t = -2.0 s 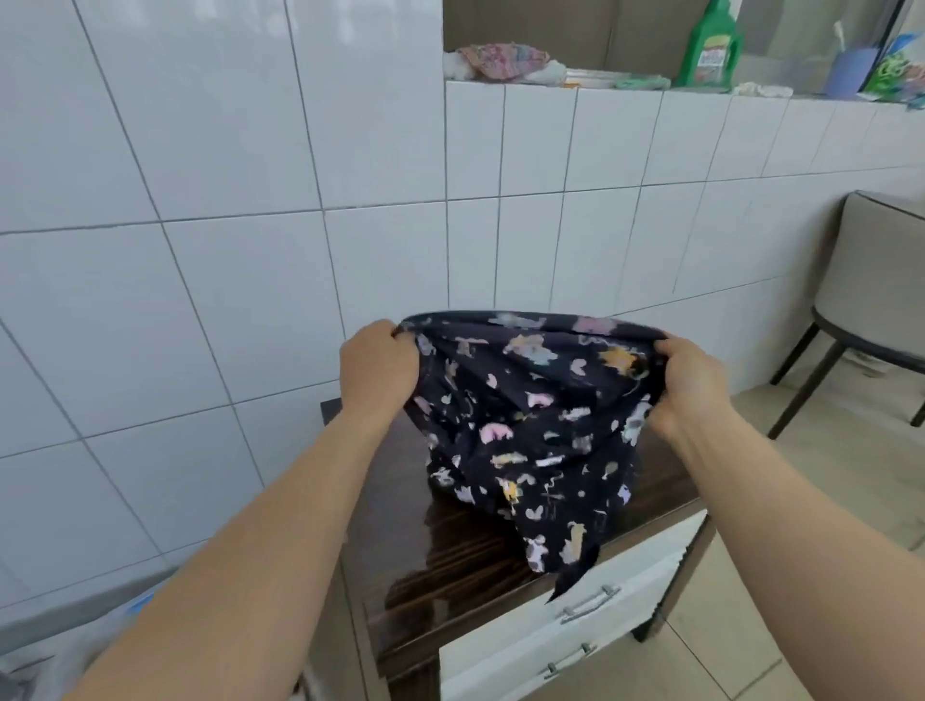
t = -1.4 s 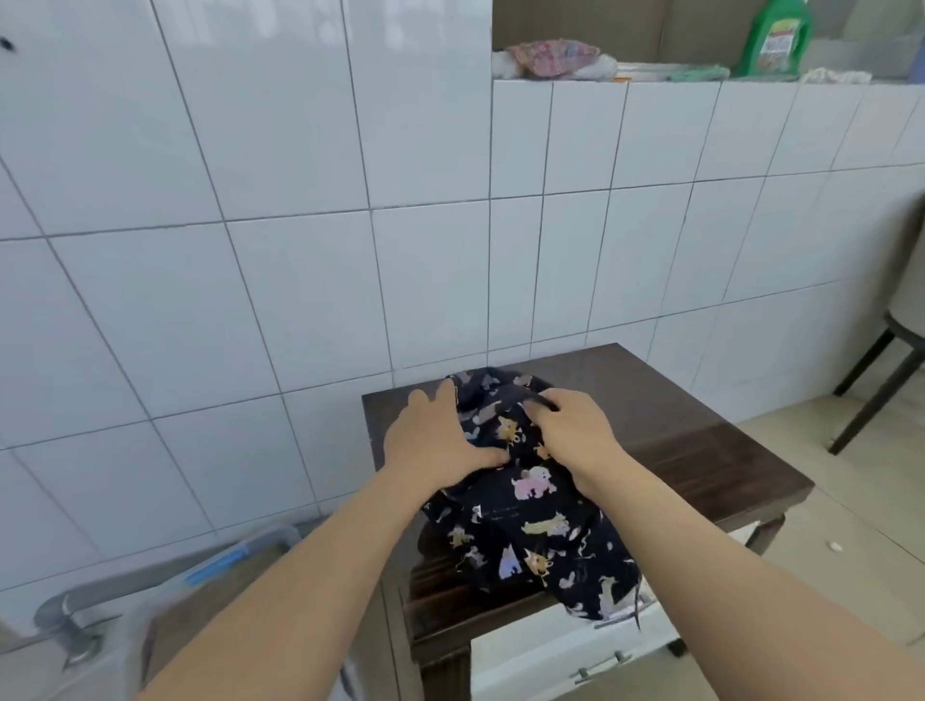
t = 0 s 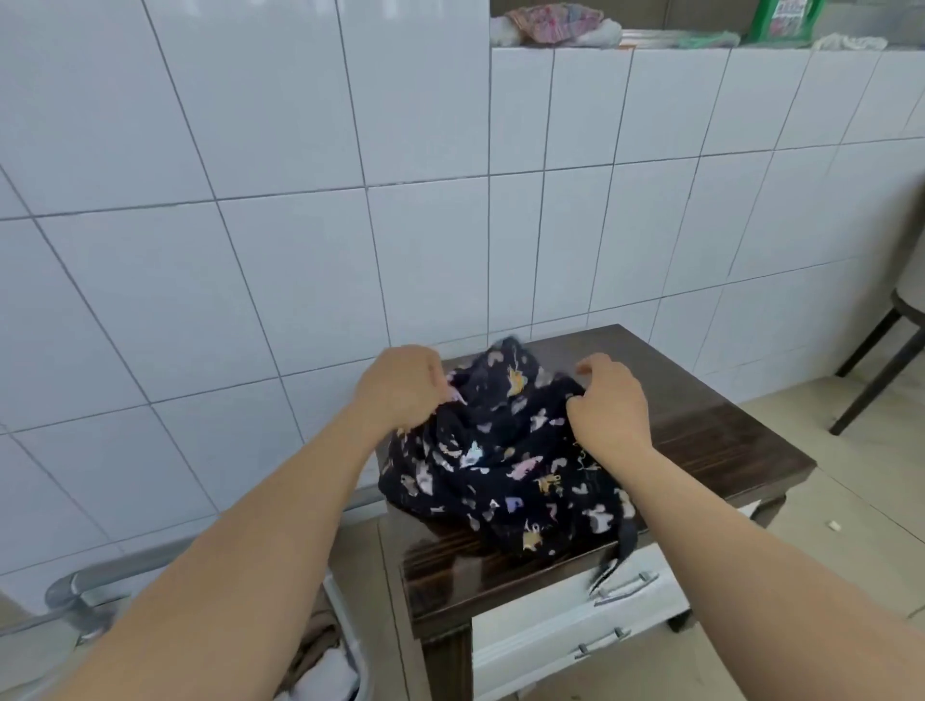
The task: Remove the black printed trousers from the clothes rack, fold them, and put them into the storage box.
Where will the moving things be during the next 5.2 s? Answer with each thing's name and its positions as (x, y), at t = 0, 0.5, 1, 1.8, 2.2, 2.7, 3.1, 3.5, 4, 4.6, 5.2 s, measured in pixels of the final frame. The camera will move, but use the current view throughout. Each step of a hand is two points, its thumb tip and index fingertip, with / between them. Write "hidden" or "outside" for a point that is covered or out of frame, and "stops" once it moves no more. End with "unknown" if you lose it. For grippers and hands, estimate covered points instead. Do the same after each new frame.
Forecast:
black printed trousers: (503, 455) (477, 466) (518, 470) (468, 470) (480, 412) (519, 495) (520, 488) (487, 456) (454, 449) (496, 494) (555, 367)
left hand: (445, 389)/(433, 404) (443, 308)/(431, 327) (500, 393)/(513, 384) (455, 326)/(473, 336) (324, 300)/(349, 305) (504, 438)/(471, 423) (497, 476)/(502, 424) (437, 352)/(433, 364) (304, 280)/(310, 294) (483, 463)/(448, 391) (491, 400)/(483, 400)
right hand: (582, 392)/(579, 362) (498, 353)/(520, 374) (542, 320)/(513, 365) (466, 461)/(468, 430) (538, 383)/(567, 362) (511, 414)/(528, 422) (533, 490)/(565, 485) (523, 411)/(545, 426) (545, 407)/(555, 417) (524, 484)/(539, 419) (614, 384)/(623, 345)

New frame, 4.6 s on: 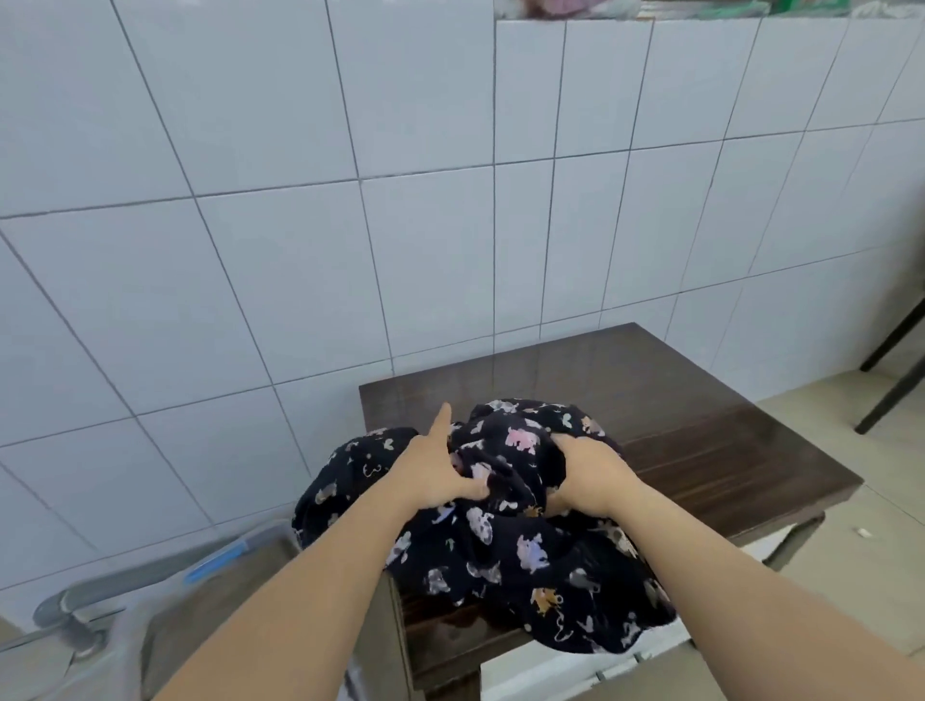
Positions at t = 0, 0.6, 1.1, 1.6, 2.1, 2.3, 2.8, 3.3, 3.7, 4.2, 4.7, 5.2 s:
black printed trousers: (506, 520) (572, 382) (612, 422) (638, 448) (588, 444) (571, 401) (526, 409) (536, 325) (537, 387) (520, 399) (535, 366) (558, 362)
left hand: (492, 487)/(452, 405) (500, 417)/(491, 417) (529, 431)/(528, 427) (635, 445)/(592, 383) (434, 313)/(448, 297) (361, 238)/(412, 206) (383, 259)/(392, 251) (417, 127)/(422, 117) (427, 156)/(462, 143) (414, 218)/(411, 208) (386, 206)/(313, 178) (424, 179)/(382, 179)
right hand: (537, 508)/(552, 434) (641, 403)/(650, 357) (672, 337)/(682, 347) (641, 313)/(700, 294) (712, 383)/(704, 397) (722, 302)/(706, 276) (642, 241)/(654, 277) (659, 130)/(655, 127) (636, 295)/(555, 237) (604, 322)/(650, 304) (682, 206)/(738, 204) (721, 144)/(779, 134)

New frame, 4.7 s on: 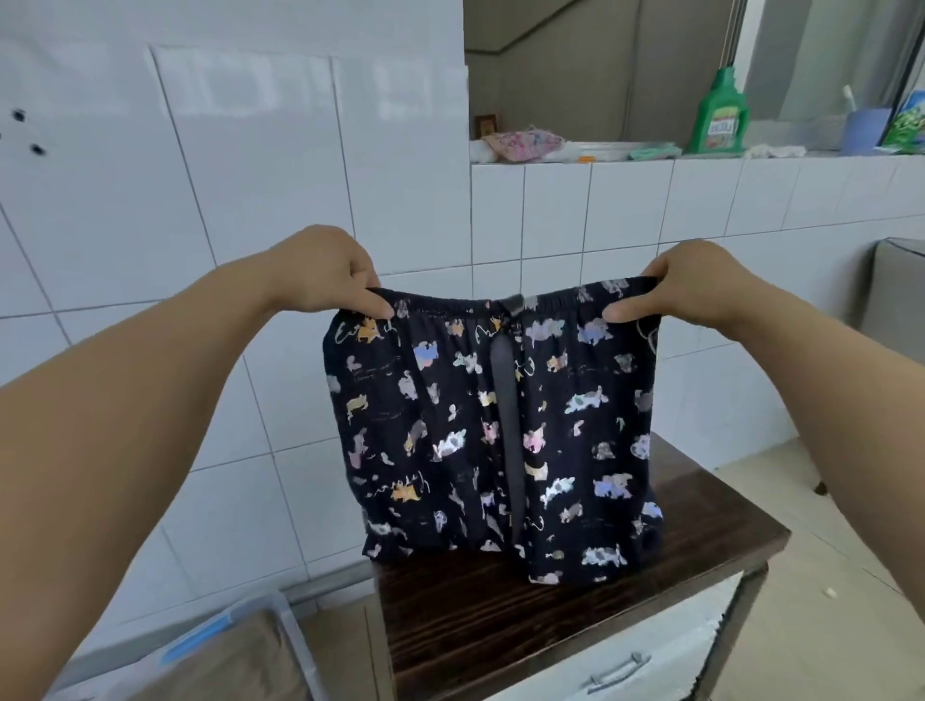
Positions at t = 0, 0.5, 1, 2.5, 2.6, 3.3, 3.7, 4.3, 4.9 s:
black printed trousers: (499, 434) (511, 431) (522, 443) (629, 417) (611, 382) (556, 395) (580, 371) (532, 449) (547, 490)
left hand: (388, 315)/(337, 300) (418, 313)/(388, 304) (432, 278)/(422, 279) outside outside outside/(497, 21) (561, 310)/(557, 299) (481, 161)/(486, 179) (482, 246)/(523, 265)
right hand: (598, 317)/(641, 314) (613, 284)/(646, 281) (621, 295)/(640, 304) outside outside (642, 55)/(654, 36) (632, 67)/(624, 49) (532, 385)/(517, 390) (605, 216)/(581, 266)

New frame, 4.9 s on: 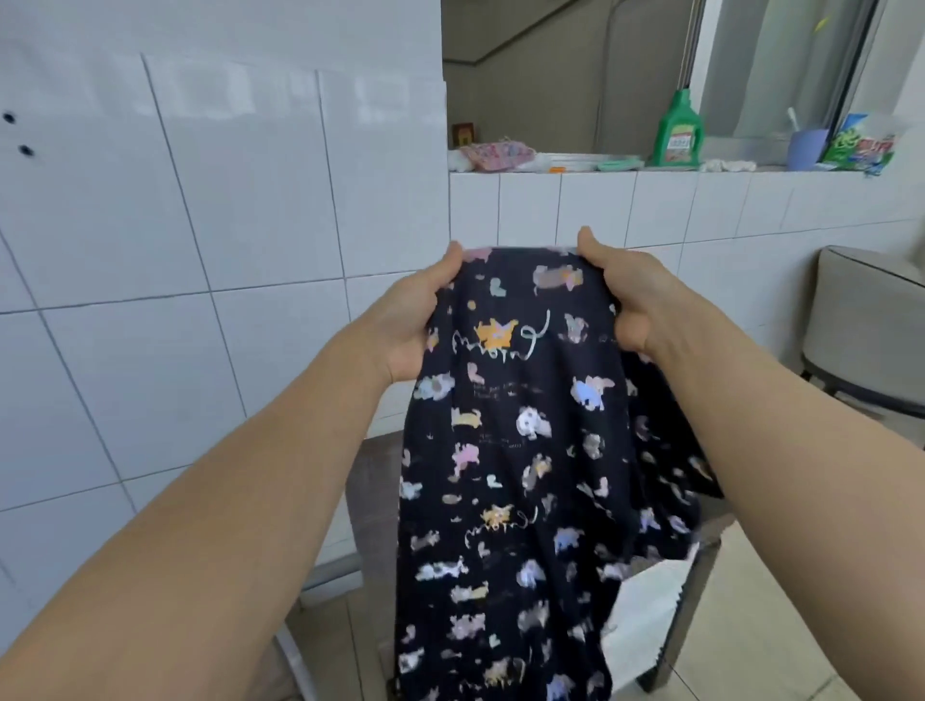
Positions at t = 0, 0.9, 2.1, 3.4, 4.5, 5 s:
black printed trousers: (520, 463) (510, 435) (501, 426) (492, 525) (485, 554) (267, 582)
left hand: (461, 247)/(498, 264) (442, 232)/(439, 238) (438, 387)/(439, 354) (412, 423)/(411, 402) (458, 511)/(447, 518) (224, 565)/(216, 558)
right hand: (568, 221)/(548, 265) (569, 219)/(579, 218) (566, 405)/(576, 379) (543, 422)/(553, 403) (500, 510)/(517, 518) (295, 552)/(298, 516)

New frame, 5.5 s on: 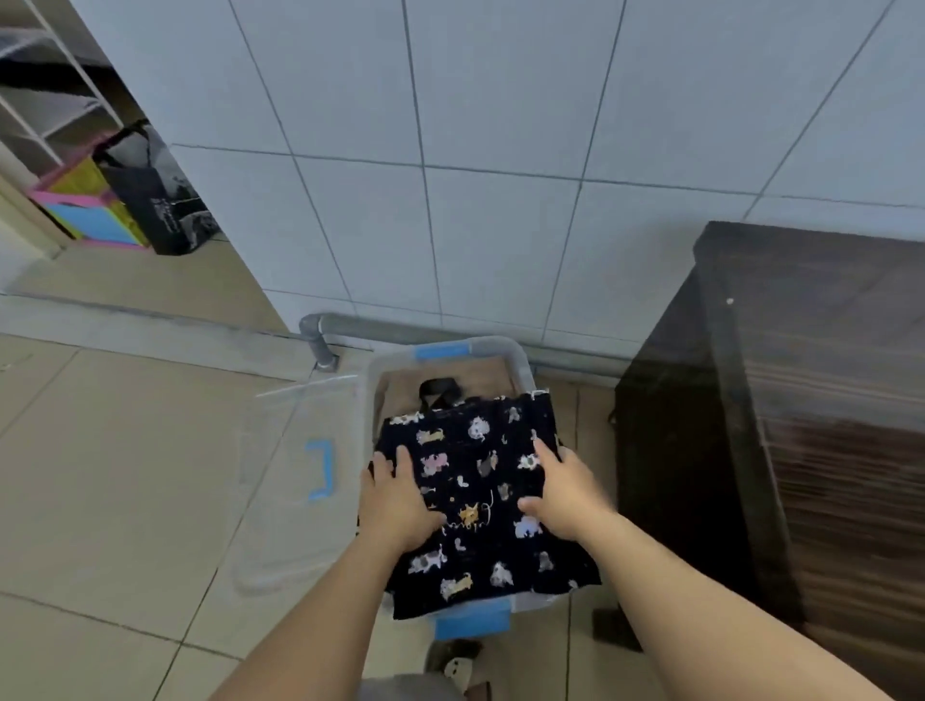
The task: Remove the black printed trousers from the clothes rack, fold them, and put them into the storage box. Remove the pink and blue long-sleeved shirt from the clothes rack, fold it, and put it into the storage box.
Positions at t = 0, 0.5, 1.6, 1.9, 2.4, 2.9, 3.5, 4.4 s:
black printed trousers: (474, 503) (467, 499) (514, 530) (514, 530) hidden hidden hidden hidden
left hand: (443, 512)/(396, 444) (436, 539)/(438, 455) (632, 434)/(606, 375) outside unknown
right hand: (516, 495)/(539, 430) (490, 539)/(489, 437) (632, 472)/(629, 422) outside unknown

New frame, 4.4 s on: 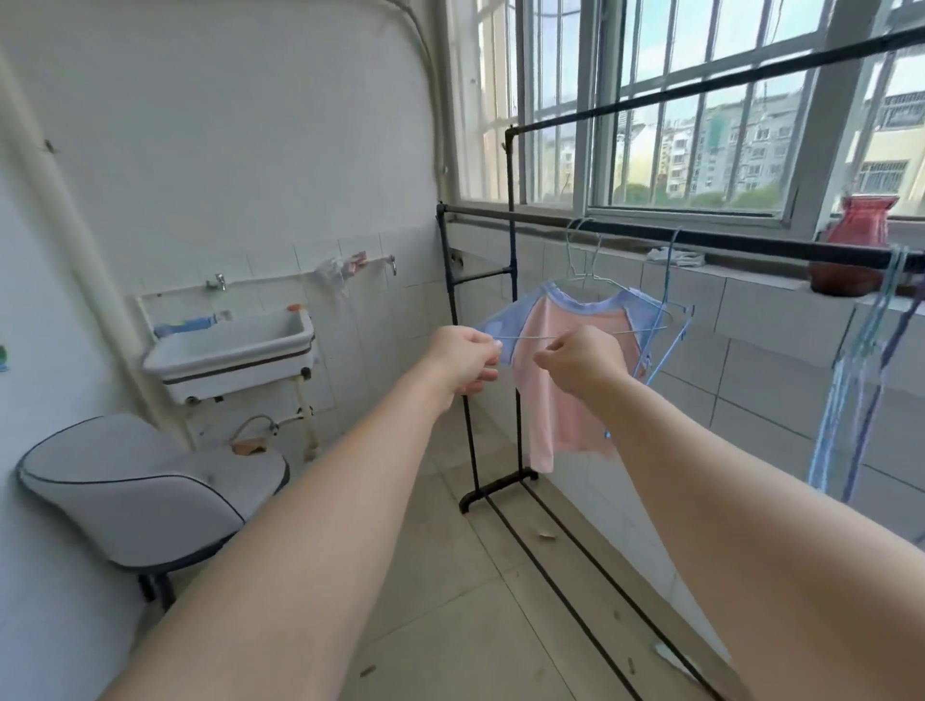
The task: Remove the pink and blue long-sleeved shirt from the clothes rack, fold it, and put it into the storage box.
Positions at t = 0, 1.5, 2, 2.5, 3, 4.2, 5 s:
pink and blue shirt: (567, 390) (560, 355) (520, 361) (528, 360) (528, 360) (529, 357) (530, 370)
pale green wire hanger: (574, 275) (572, 255) (555, 247) (556, 247) (558, 247) (558, 252) (547, 259)
left hand: (497, 343)/(501, 350) (540, 290)/(544, 291) (527, 272)/(533, 266) (531, 269)/(528, 273) (521, 278)/(525, 272) (492, 275)/(489, 273) (466, 285)/(469, 289)
right hand: (543, 354)/(555, 368) (555, 279)/(553, 278) (527, 267)/(536, 275) (540, 270)/(536, 279) (532, 270)/(541, 273) (537, 263)/(546, 270) (534, 262)/(546, 270)

